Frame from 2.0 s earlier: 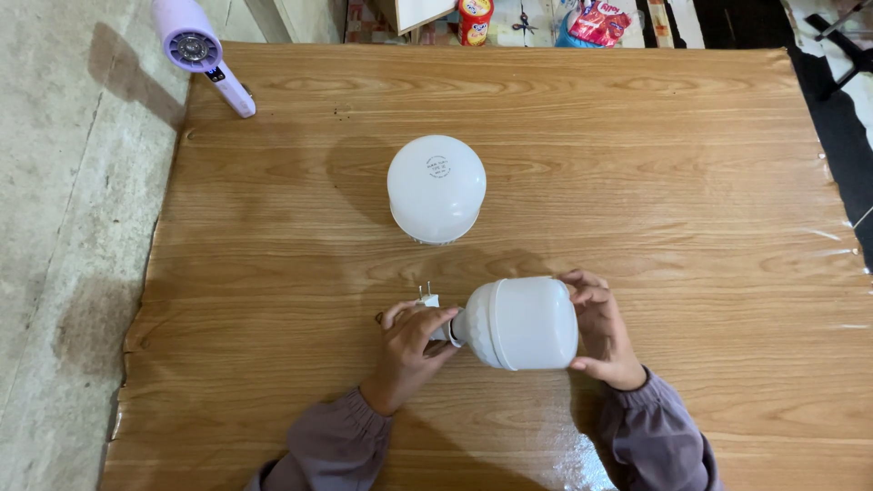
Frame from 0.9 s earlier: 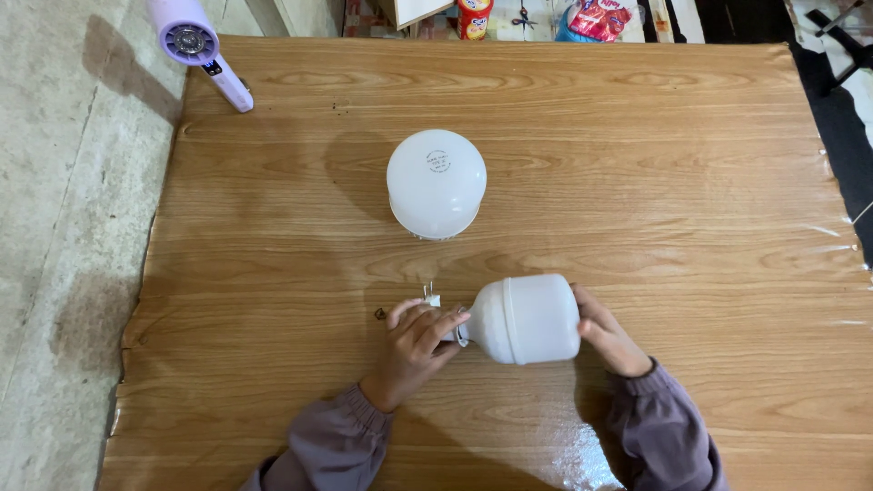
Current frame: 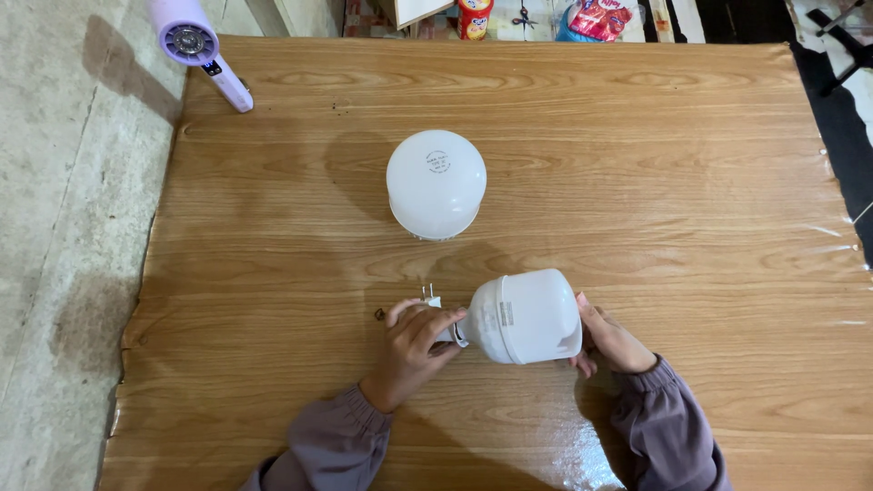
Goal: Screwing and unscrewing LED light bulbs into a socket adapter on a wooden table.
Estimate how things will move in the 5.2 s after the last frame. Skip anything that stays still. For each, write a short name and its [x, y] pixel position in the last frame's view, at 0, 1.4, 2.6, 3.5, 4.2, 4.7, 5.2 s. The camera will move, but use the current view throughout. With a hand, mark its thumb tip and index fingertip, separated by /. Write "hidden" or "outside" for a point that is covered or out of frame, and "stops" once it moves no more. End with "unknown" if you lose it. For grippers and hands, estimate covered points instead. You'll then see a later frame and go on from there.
white LED bulb with broken dome: [524, 318] [522, 371] [519, 395] [611, 202] [612, 174] [614, 178] [620, 189]
white plug-in socket adapter: [443, 326] [452, 324] hidden [555, 243] [552, 220] [555, 225] [567, 232]
left hand: [461, 346]/[457, 312] [468, 353]/[462, 315] [491, 372]/[500, 339] [572, 246]/[567, 208] [566, 226]/[560, 189] [568, 233]/[566, 199] [547, 256]/[537, 212]
right hand: [585, 298]/[556, 317] [588, 403]/[523, 349] [508, 439]/[569, 363] [577, 252]/[611, 208] [591, 229]/[602, 185] [597, 231]/[615, 182] [620, 250]/[667, 203]

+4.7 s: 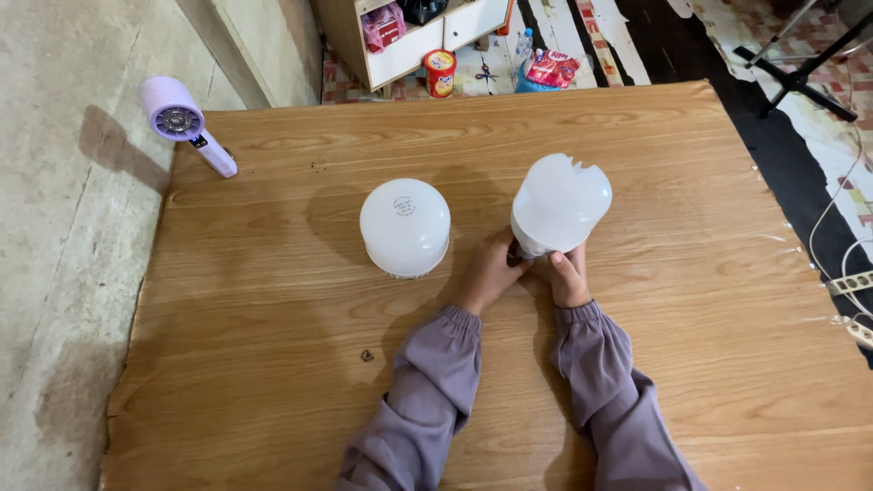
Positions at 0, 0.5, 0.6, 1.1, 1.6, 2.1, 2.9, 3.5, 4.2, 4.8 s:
intact white LED bulb: [405, 226] [405, 226] [405, 226] [405, 226] [422, 227] [414, 236] [425, 250] [452, 346] [430, 378] [417, 362]
white plug-in socket adapter: hidden [408, 280] [408, 280] [408, 280] hidden hidden hidden hidden [506, 378] [505, 407]
left hand: [531, 260]/[525, 229] [514, 283]/[498, 243] [500, 300]/[487, 267] [339, 285]/[335, 260] [369, 267]/[364, 194] [341, 228]/[398, 184] [369, 235]/[411, 222] [395, 335]/[432, 331] [412, 440]/[363, 326] [368, 395]/[382, 328]
right hand: [555, 255]/[568, 210] [577, 270]/[615, 224] [583, 283]/[633, 250] [447, 336]/[494, 286] [395, 291]/[399, 248] [391, 280]/[389, 243] [406, 299]/[399, 265] [433, 393]/[420, 364] [491, 394]/[497, 351] [491, 411]/[500, 383]

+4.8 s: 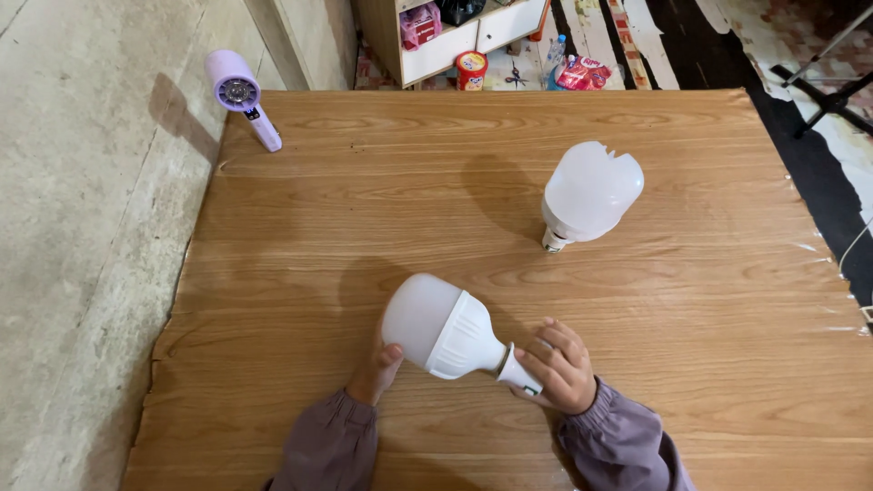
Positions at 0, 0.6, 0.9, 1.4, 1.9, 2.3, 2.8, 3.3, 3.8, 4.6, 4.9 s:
intact white LED bulb: [439, 327] [446, 326] [450, 319] [448, 317] [449, 315] [450, 315] [441, 317] [441, 311] stops
white plug-in socket adapter: [522, 371] [533, 364] [538, 339] [536, 337] [536, 339] [534, 339] [526, 342] [522, 351] [520, 341] stops
left hand: [393, 351]/[406, 297] [401, 350]/[412, 296] [418, 352]/[415, 279] [416, 353]/[413, 276] [418, 350]/[414, 274] [418, 346]/[415, 275] [409, 348]/[407, 275] [403, 330]/[413, 278] [394, 327]/[406, 286] [415, 355]/[398, 276] [409, 347]/[393, 273]
right hand: [508, 375]/[519, 347] [503, 374]/[540, 336] [525, 346]/[563, 294] [525, 340]/[540, 295] [537, 348]/[535, 300] [513, 359]/[532, 305] [504, 362]/[526, 311] [502, 367]/[523, 342] [509, 371]/[517, 344] [536, 329]/[509, 307] [505, 353]/[502, 320]

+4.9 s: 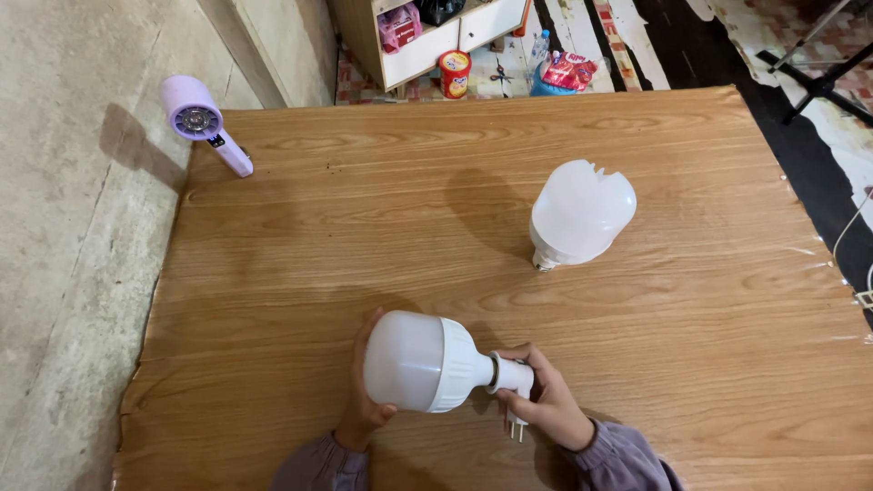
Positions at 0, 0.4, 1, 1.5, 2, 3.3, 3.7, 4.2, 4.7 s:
intact white LED bulb: [423, 361] [426, 351] [406, 360] [420, 385] [413, 358] [417, 365] [415, 359] [412, 354] [417, 367]
white plug-in socket adapter: [513, 379] [518, 371] [508, 369] [517, 392] [509, 359] [514, 367] stops
left hand: [395, 406]/[377, 313] [389, 387]/[380, 306] [360, 405]/[369, 347] [384, 440]/[374, 330] [384, 404]/[363, 314] [391, 416]/[361, 320] [377, 401]/[367, 323] [362, 393]/[378, 354] [382, 414]/[366, 322]
right hand: [502, 397]/[497, 359] [507, 386]/[511, 351] [555, 361]/[510, 338] [529, 383]/[510, 332] [518, 382]/[538, 311] [551, 360]/[494, 369] [514, 397]/[496, 351] [504, 380]/[514, 340] [519, 377]/[515, 338]

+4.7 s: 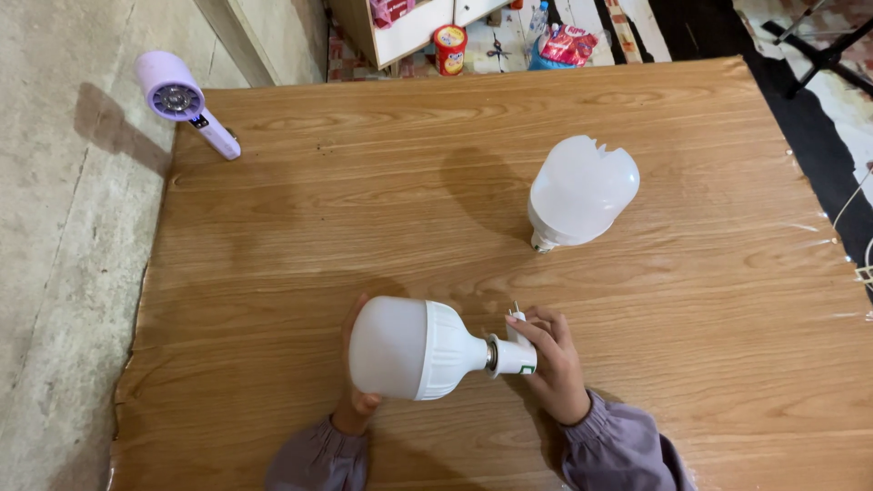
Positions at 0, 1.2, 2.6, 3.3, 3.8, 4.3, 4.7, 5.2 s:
intact white LED bulb: [413, 349] [414, 332] [392, 303] [401, 304] stops
white plug-in socket adapter: [514, 353] [512, 340] [508, 341] [508, 333] [505, 341] stops
left hand: [378, 396]/[361, 306] [380, 368]/[367, 290] [342, 328]/[360, 293] [355, 328]/[370, 291] stops
right hand: [515, 358]/[511, 319] [519, 359]/[548, 307] [526, 351]/[531, 293] [522, 346]/[523, 305] [521, 342]/[527, 319] [515, 337]/[519, 290] [516, 331]/[511, 295] [515, 333]/[509, 299]

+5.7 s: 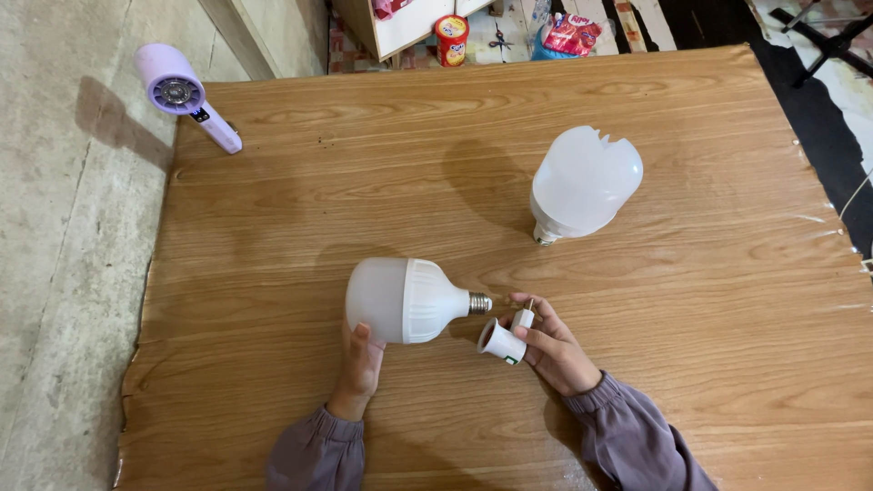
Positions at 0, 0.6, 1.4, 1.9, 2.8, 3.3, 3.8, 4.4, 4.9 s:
intact white LED bulb: [406, 300] [406, 300] [406, 303] [408, 302] [421, 318] [428, 321] [424, 315] [349, 295] [384, 312]
white plug-in socket adapter: [506, 340] [517, 334] [536, 325] [524, 327] [524, 330] [521, 337] [520, 331] [524, 333] [501, 335]
left hand: [360, 325]/[371, 285] [361, 326]/[373, 287] [361, 327]/[375, 289] [362, 327]/[374, 288] [376, 344]/[380, 288] [395, 353]/[389, 280] [393, 351]/[382, 279] [289, 327]/[342, 273] [324, 332]/[363, 291]
right hand: [520, 328]/[512, 296] [532, 325]/[523, 299] [548, 320]/[556, 286] [534, 326]/[537, 307] [531, 333]/[557, 266] [524, 339]/[574, 264] [533, 339]/[521, 297] [543, 321]/[525, 284] [510, 357]/[507, 293]

